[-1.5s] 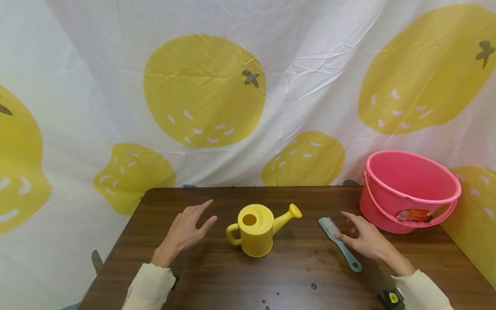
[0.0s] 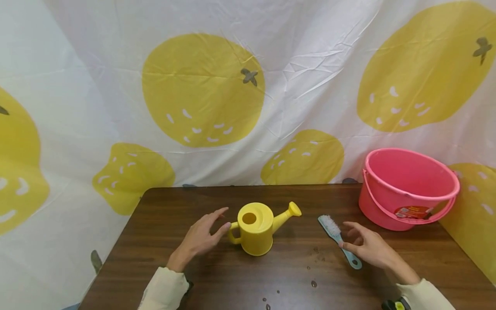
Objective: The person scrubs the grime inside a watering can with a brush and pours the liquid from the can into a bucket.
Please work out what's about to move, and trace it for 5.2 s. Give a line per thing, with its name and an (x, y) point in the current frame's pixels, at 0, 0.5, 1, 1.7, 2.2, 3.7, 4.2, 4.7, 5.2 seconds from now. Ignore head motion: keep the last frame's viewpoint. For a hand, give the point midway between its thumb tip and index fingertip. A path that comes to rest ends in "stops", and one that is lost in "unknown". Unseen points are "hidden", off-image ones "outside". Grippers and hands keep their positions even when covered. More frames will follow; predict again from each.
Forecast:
left hand: (233, 213) (238, 215) (241, 216) (241, 224) (242, 224) (241, 223) (244, 213) stops
right hand: (338, 229) (338, 235) (341, 240) stops

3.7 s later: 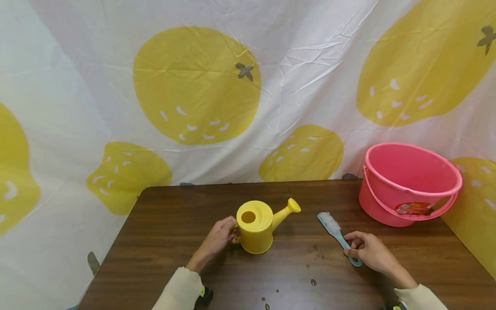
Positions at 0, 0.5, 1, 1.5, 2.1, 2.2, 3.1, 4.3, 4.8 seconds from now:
blue scrub brush with white bristles: (339, 239) (339, 238) (339, 238) (339, 237) (339, 237) (339, 236) (339, 232) (340, 226) (340, 226)
left hand: (239, 222) (242, 212) (241, 210) (242, 209) (242, 209) (243, 209) (243, 209) (245, 206) (246, 206)
right hand: (341, 241) (341, 240) (342, 240) (342, 241) (341, 240) (341, 240) (344, 235) (341, 228) (342, 228)

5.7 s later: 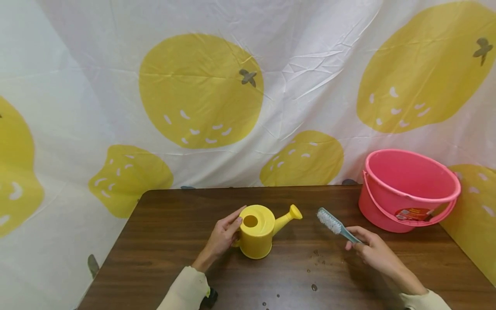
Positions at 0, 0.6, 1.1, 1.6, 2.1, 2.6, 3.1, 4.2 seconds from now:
yellow watering can: (257, 232) (259, 233) (263, 234) (265, 235) (269, 236) (273, 234) stops
blue scrub brush with white bristles: (341, 228) (341, 229) (342, 228) (343, 222) (339, 221) (332, 225) (320, 236) (307, 240)
left hand: (248, 210) (252, 212) (257, 215) (258, 219) (263, 220) (267, 219) (272, 222) (273, 226)
right hand: (343, 231) (343, 231) (345, 231) (345, 226) (342, 224) (337, 227) (327, 236) (314, 238)

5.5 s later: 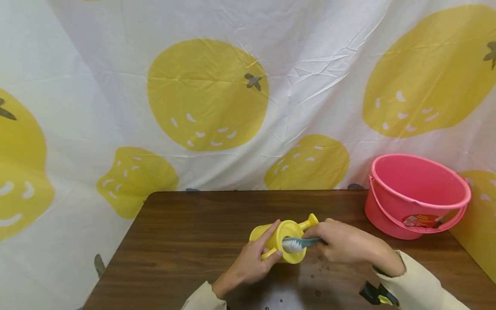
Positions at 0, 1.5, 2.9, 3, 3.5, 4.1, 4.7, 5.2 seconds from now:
blue scrub brush with white bristles: (301, 244) (294, 244) (288, 247) (288, 247) (290, 246) stops
right hand: (310, 241) (299, 243) (302, 249) (302, 248) (301, 243) (298, 241) (292, 244) (293, 243)

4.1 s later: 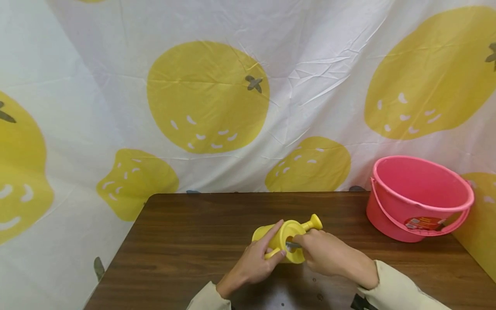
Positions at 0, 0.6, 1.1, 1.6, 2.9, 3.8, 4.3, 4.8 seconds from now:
right hand: (300, 244) (294, 247) (295, 246) (299, 243) (295, 235) (298, 246) stops

